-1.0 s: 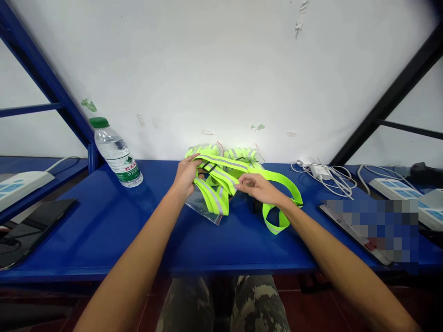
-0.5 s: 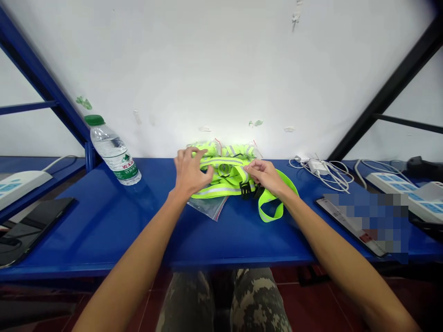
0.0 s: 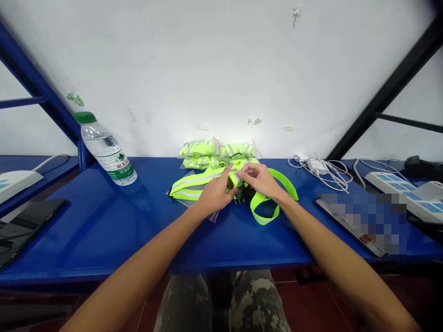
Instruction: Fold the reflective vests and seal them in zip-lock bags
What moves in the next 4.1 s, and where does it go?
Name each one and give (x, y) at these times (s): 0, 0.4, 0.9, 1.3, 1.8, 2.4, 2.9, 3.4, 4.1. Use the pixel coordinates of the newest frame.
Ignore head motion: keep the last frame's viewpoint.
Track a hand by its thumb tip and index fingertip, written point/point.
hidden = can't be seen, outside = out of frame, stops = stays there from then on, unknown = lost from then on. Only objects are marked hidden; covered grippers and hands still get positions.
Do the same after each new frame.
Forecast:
neon yellow reflective strap vest: (234, 184) (233, 185) (235, 178) (237, 188) (238, 182) (228, 169) (231, 184) (232, 186) (228, 197)
left hand: (239, 192)/(237, 169) (223, 177)/(226, 159) (216, 163)/(216, 158) (228, 191)/(238, 180) (238, 185)/(239, 187) (132, 96)/(116, 76) (194, 134)/(192, 120) (214, 152)/(216, 140) (232, 171)/(229, 171)
right hand: (235, 175)/(242, 179) (242, 181)/(242, 180) (264, 197)/(247, 188) (251, 185)/(248, 184) (260, 160)/(261, 156) (308, 101)/(316, 111) (265, 136)/(270, 140) (246, 156)/(245, 161) (241, 177)/(236, 176)

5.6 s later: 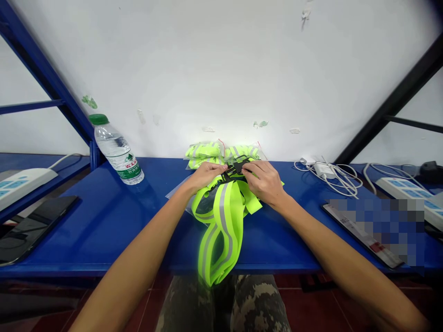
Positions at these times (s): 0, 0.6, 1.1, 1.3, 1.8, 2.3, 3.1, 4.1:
neon yellow reflective strap vest: (227, 203) (227, 203) (227, 204) (228, 204) (248, 147) (239, 188) (234, 157) (239, 153)
left hand: (230, 167)/(229, 175) (232, 169)/(234, 168) (233, 169)/(232, 170) (234, 172)/(235, 170) (127, 88)/(134, 91) (227, 158)/(228, 166) (234, 101)/(218, 99) (222, 105)/(217, 105)
right hand: (247, 174)/(239, 176) (245, 177)/(236, 178) (238, 184)/(236, 162) (243, 176)/(241, 166) (385, 109)/(382, 114) (278, 141)/(284, 142) (265, 174)/(265, 174) (256, 138)/(246, 123)

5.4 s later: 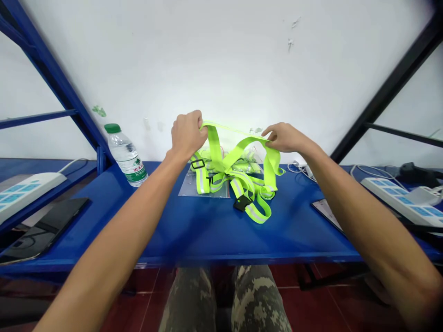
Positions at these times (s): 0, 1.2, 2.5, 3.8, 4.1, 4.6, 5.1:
neon yellow reflective strap vest: (237, 168) (257, 150) (238, 176) (238, 145) (244, 159) (245, 173) (233, 174)
left hand: (205, 129)/(204, 128) (193, 137)/(192, 136) (189, 130)/(190, 134) unknown
right hand: (266, 146)/(260, 138) (318, 101)/(316, 92) (245, 172)/(240, 161) (300, 139)/(305, 139) (298, 127)/(306, 126) (255, 135)/(254, 121) (246, 164)/(242, 159)

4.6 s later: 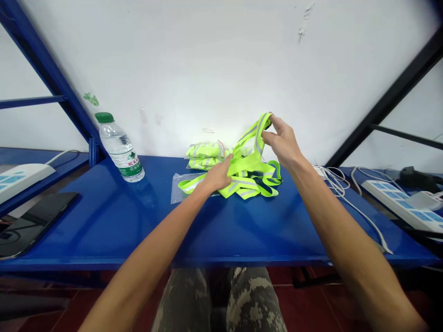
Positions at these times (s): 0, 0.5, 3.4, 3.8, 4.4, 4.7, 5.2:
neon yellow reflective strap vest: (246, 171) (233, 172) (239, 160) (232, 171) (242, 164) (243, 175) (245, 187)
left hand: (233, 178)/(232, 153) (215, 141)/(217, 141) (185, 149)/(187, 143) (193, 147)/(196, 143) (156, 147)/(161, 145) (167, 143)/(171, 144) (237, 165)/(236, 169)
right hand: (259, 131)/(259, 116) (247, 162)/(243, 156) (282, 101)/(285, 91) (236, 171)/(233, 152) (304, 129)/(306, 130) (310, 137)/(315, 140) (261, 163)/(258, 161)

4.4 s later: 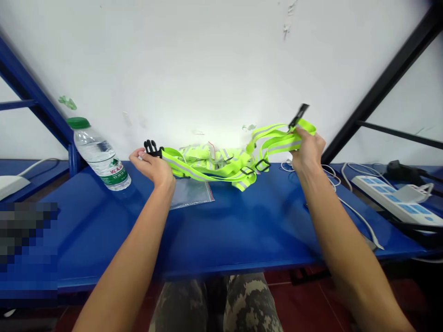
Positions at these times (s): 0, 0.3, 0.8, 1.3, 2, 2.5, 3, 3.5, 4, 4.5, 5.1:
neon yellow reflective strap vest: (232, 168) (234, 179) (237, 191) (233, 194) (231, 193) (231, 192) (228, 192) (227, 193) (226, 195) (226, 191) (235, 188)
left hand: (141, 154)/(146, 152) (152, 149)/(156, 150) (227, 169)/(227, 173) (232, 170)/(231, 177) (232, 172)/(227, 177) (225, 163)/(227, 174) (226, 169)/(226, 178) (224, 170)/(226, 172) (222, 166)/(227, 167) (224, 176)/(225, 165) (226, 175)/(237, 155)
right hand: (293, 130)/(295, 131) (300, 137)/(304, 140) (252, 165)/(249, 163) (249, 169)/(247, 167) (243, 174)/(245, 170) (253, 177)/(247, 169) (252, 183)/(244, 176) (248, 181)/(246, 179) (243, 184)/(239, 180) (252, 180)/(249, 171) (247, 179)/(242, 167)

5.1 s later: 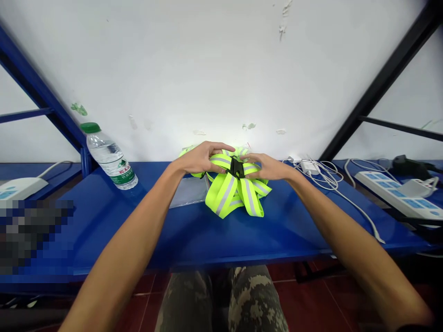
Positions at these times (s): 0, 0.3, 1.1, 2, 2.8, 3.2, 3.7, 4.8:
neon yellow reflective strap vest: (235, 184) (230, 178) (232, 177) (229, 190) (252, 166) (238, 169) (240, 157) (235, 182)
left hand: (225, 172)/(236, 152) (202, 158)/(204, 155) (201, 162)/(182, 161) (213, 158)/(211, 152) (212, 163)/(204, 152) (203, 158)/(188, 162) (207, 129)/(199, 134) (192, 193)/(198, 187)
right hand: (247, 176)/(242, 164) (267, 170)/(282, 164) (290, 151)/(293, 139) (250, 204)/(251, 186) (289, 134)/(283, 137) unknown

